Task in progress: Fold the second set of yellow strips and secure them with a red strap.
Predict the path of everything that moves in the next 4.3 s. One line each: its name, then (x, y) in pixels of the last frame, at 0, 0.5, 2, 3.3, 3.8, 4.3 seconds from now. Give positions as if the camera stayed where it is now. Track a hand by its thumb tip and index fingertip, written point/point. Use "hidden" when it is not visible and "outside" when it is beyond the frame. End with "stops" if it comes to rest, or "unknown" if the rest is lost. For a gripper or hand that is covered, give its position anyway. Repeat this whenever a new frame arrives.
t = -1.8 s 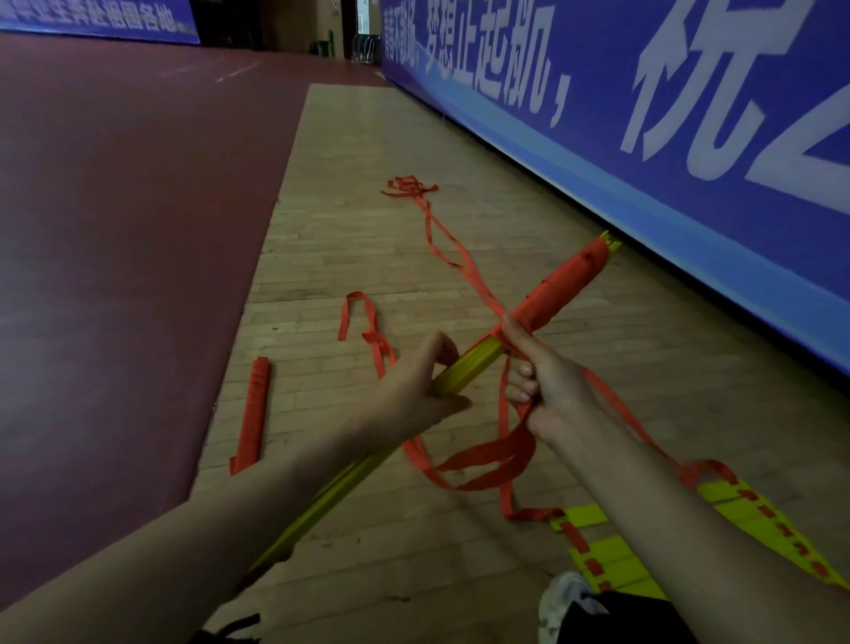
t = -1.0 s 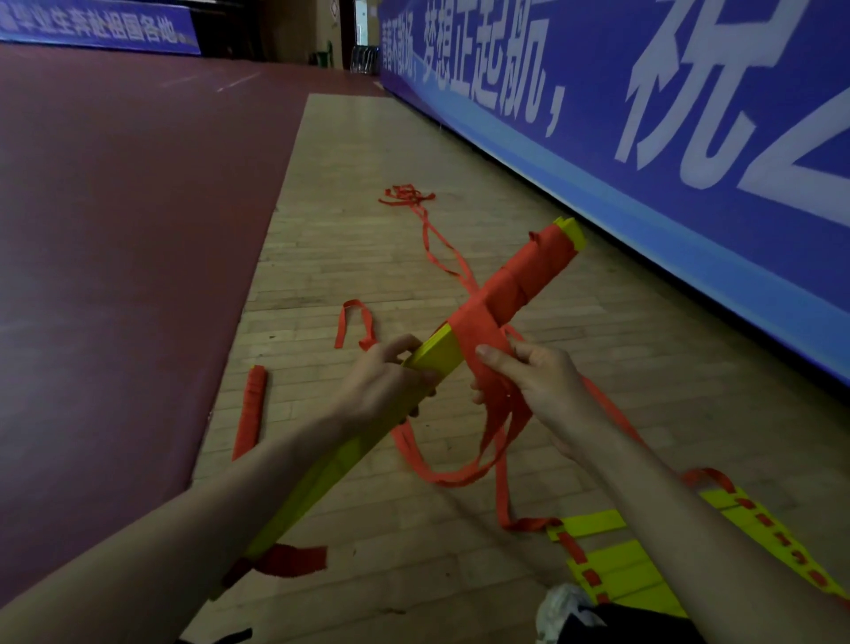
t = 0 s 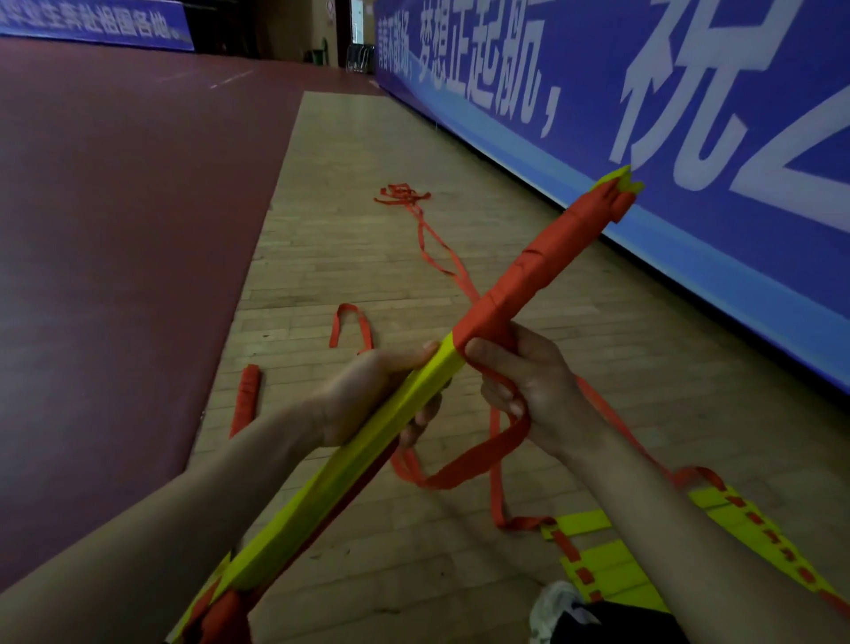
bundle of yellow strips: (438, 365) (447, 357) (451, 376) (443, 355) (456, 348) (457, 360)
long red strap: (514, 428) (502, 425) (503, 439) (508, 435) (503, 440) (493, 435)
left hand: (439, 357)/(440, 377) (451, 381)/(436, 360) (458, 367)/(453, 388) (438, 372)/(433, 368) (435, 367)/(454, 378) (479, 409)/(461, 391)
right hand: (466, 349)/(467, 345) (468, 333)/(472, 341) (475, 340)/(469, 348) (471, 326)/(485, 331) (480, 335)/(467, 319) (466, 328)/(476, 348)

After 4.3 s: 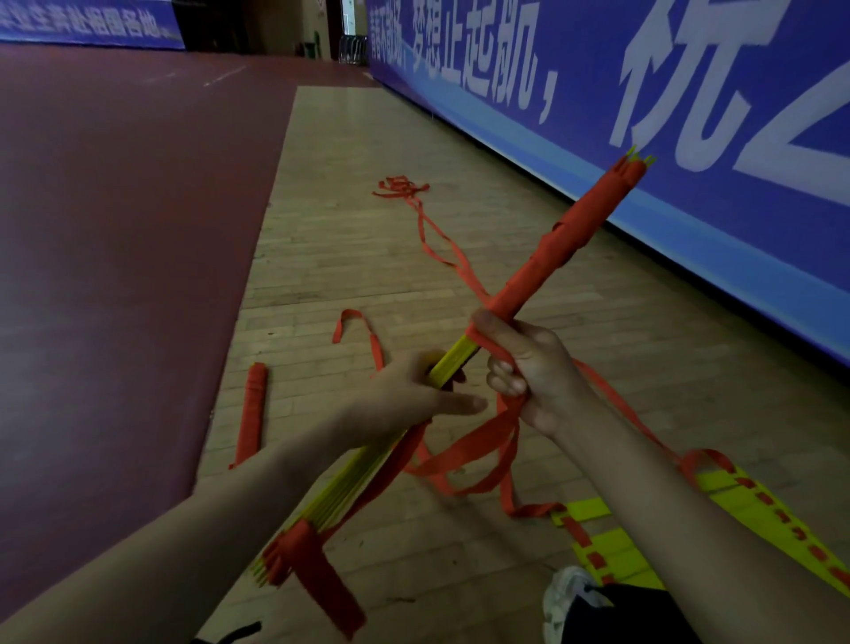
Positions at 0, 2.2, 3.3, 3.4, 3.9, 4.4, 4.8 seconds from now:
bundle of yellow strips: (465, 349) (471, 356) (467, 307) (474, 309) (497, 322) (498, 327) (493, 345)
long red strap: (503, 422) (514, 409) (521, 409) (525, 411) (551, 407) (535, 423) (527, 420)
left hand: (488, 397)/(470, 380) (489, 408)/(468, 346) (461, 340)/(481, 328) (462, 337)/(489, 328) (484, 331)/(502, 356) (463, 382)/(459, 350) (465, 378)/(456, 370)
right hand: (472, 316)/(483, 336) (486, 318)/(503, 331) (487, 309)/(477, 289) (499, 310)/(487, 296) (521, 302)/(522, 317) (491, 308)/(502, 326) (492, 315)/(504, 341)

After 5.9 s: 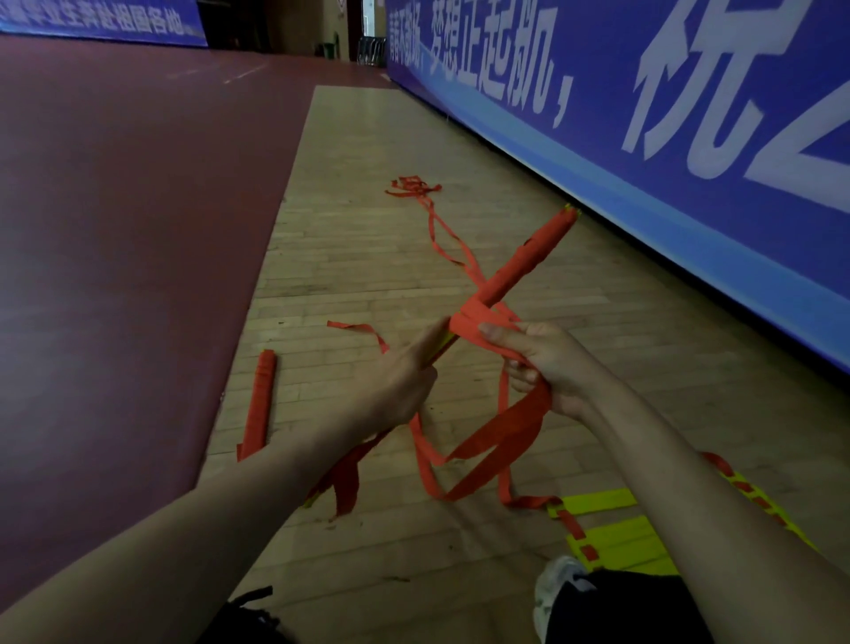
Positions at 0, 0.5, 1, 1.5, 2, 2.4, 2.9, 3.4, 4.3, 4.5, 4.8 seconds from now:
bundle of yellow strips: (458, 332) (458, 327) (470, 340) (471, 309) (468, 318) (451, 344) (450, 351) (455, 321) (491, 295) (489, 306) (504, 301)
long red strap: (526, 409) (503, 395) (524, 395) (514, 393) (515, 390) (515, 388) (511, 393) (513, 397) (515, 385) (519, 391) (525, 390)
left hand: (428, 364)/(450, 303) (425, 357)/(473, 304) (429, 371)/(461, 315) (433, 359)/(459, 295) (430, 375)/(447, 297) (422, 359)/(467, 300) (424, 357)/(471, 302) (413, 358)/(447, 286) (450, 382)/(493, 331) (475, 378)/(493, 334) (469, 369)/(471, 281)
right hand: (478, 329)/(482, 341) (482, 325)/(471, 343) (499, 321)/(500, 332) (485, 317)/(482, 340) (502, 328)/(488, 342) (505, 309)/(484, 335) (496, 327)/(487, 349) (480, 324)/(472, 338) (489, 312)/(484, 294) (491, 300)/(491, 295) (499, 293)/(505, 294)

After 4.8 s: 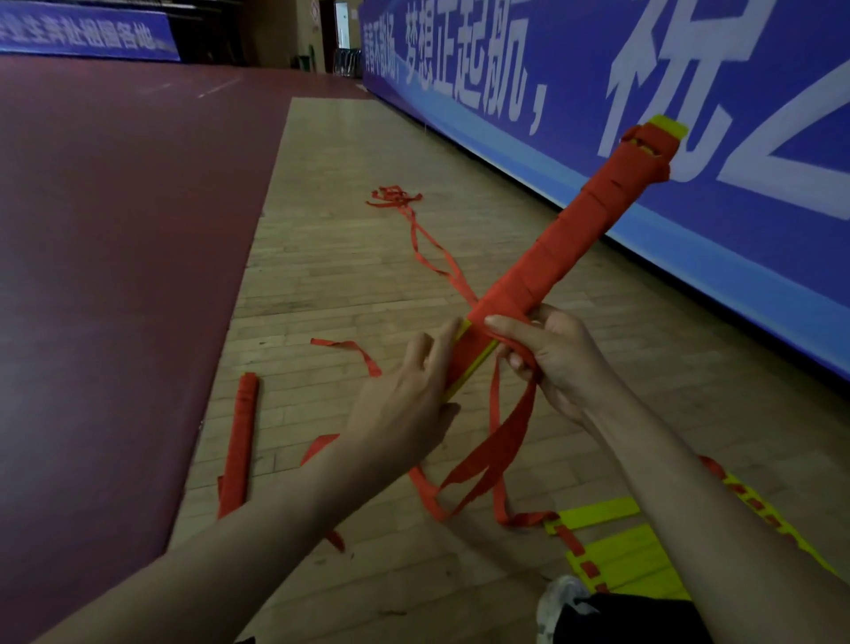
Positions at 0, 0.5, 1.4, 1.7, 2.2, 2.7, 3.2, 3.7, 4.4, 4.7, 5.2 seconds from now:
bundle of yellow strips: (491, 325) (461, 313) (497, 327) (506, 318) (466, 309) (461, 301) (496, 293) (500, 294) (475, 292) (502, 269) (531, 266)
long red strap: (518, 418) (521, 408) (541, 423) (528, 422) (498, 398) (516, 423) (519, 425) (511, 421) (524, 427) (517, 413) (515, 411)
left hand: (458, 398)/(455, 306) (431, 384)/(438, 308) (468, 361)/(486, 348) (474, 404)/(444, 367) (444, 382)/(428, 333) (438, 395)/(446, 351) (462, 378)/(471, 374) (442, 389)/(440, 300) (449, 395)/(436, 351) (441, 397)/(467, 346) (446, 353)/(462, 372)
right hand: (486, 317)/(492, 317) (477, 350)/(472, 353) (492, 320)/(498, 324) (479, 322)/(494, 328) (469, 332)/(467, 335) (458, 327)/(479, 328) (464, 321)/(470, 315) (467, 315)/(472, 330) (461, 327)/(466, 331) (469, 321)/(461, 316) (479, 308)/(478, 307)

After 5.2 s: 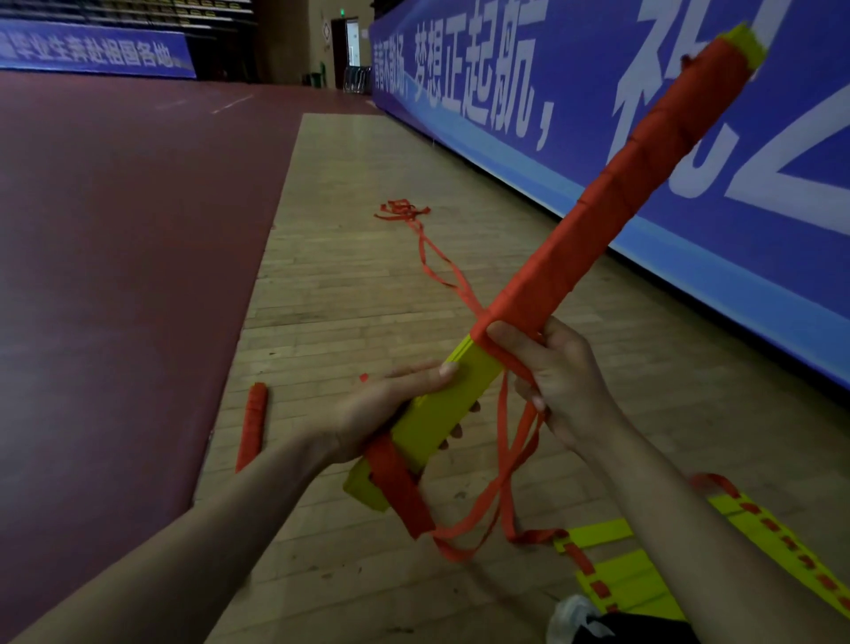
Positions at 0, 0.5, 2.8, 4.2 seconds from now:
bundle of yellow strips: (545, 285) (553, 305) (520, 326) (516, 287)
long red strap: (529, 428) (543, 442) (519, 439) (516, 436)
left hand: (461, 369)/(475, 387) (429, 446)/(434, 399) (475, 360)/(469, 351) (459, 400)/(458, 358)
right hand: (494, 326)/(491, 324) (507, 329)/(512, 335) (483, 332)/(492, 352) (473, 342)/(473, 342)

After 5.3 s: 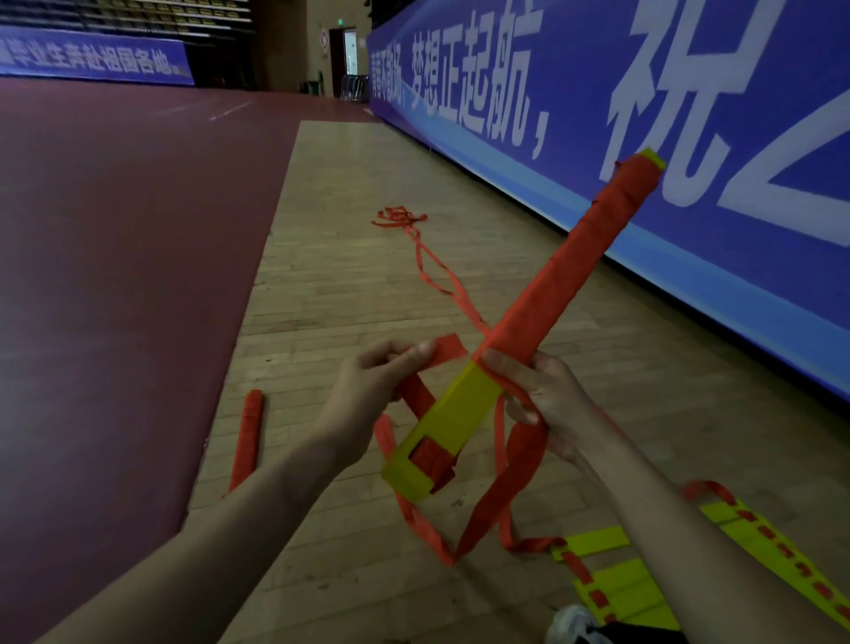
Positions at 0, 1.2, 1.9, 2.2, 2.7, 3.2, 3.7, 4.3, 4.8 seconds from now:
bundle of yellow strips: (529, 321) (535, 307) (541, 266) (541, 255) (585, 249) (528, 288) (475, 304) (506, 280) (541, 268)
long red strap: (525, 445) (522, 441) (535, 434) (535, 431) (523, 440) (526, 443) (525, 445) (526, 447) (515, 443)
left hand: (437, 347)/(431, 360) (469, 386)/(478, 358) (455, 378)/(472, 352) (465, 368)/(473, 377) (467, 384)/(462, 368) (472, 376)/(460, 393) (458, 352)/(479, 395) (454, 353)/(489, 390) (487, 394)/(464, 345)
right hand: (483, 357)/(486, 365) (473, 349)/(479, 353) (490, 359)/(467, 326) (476, 349)/(477, 345) (462, 353)/(469, 346) (463, 353)/(473, 339) (453, 354)/(475, 340) (473, 354)/(463, 347) (476, 332)/(476, 326)

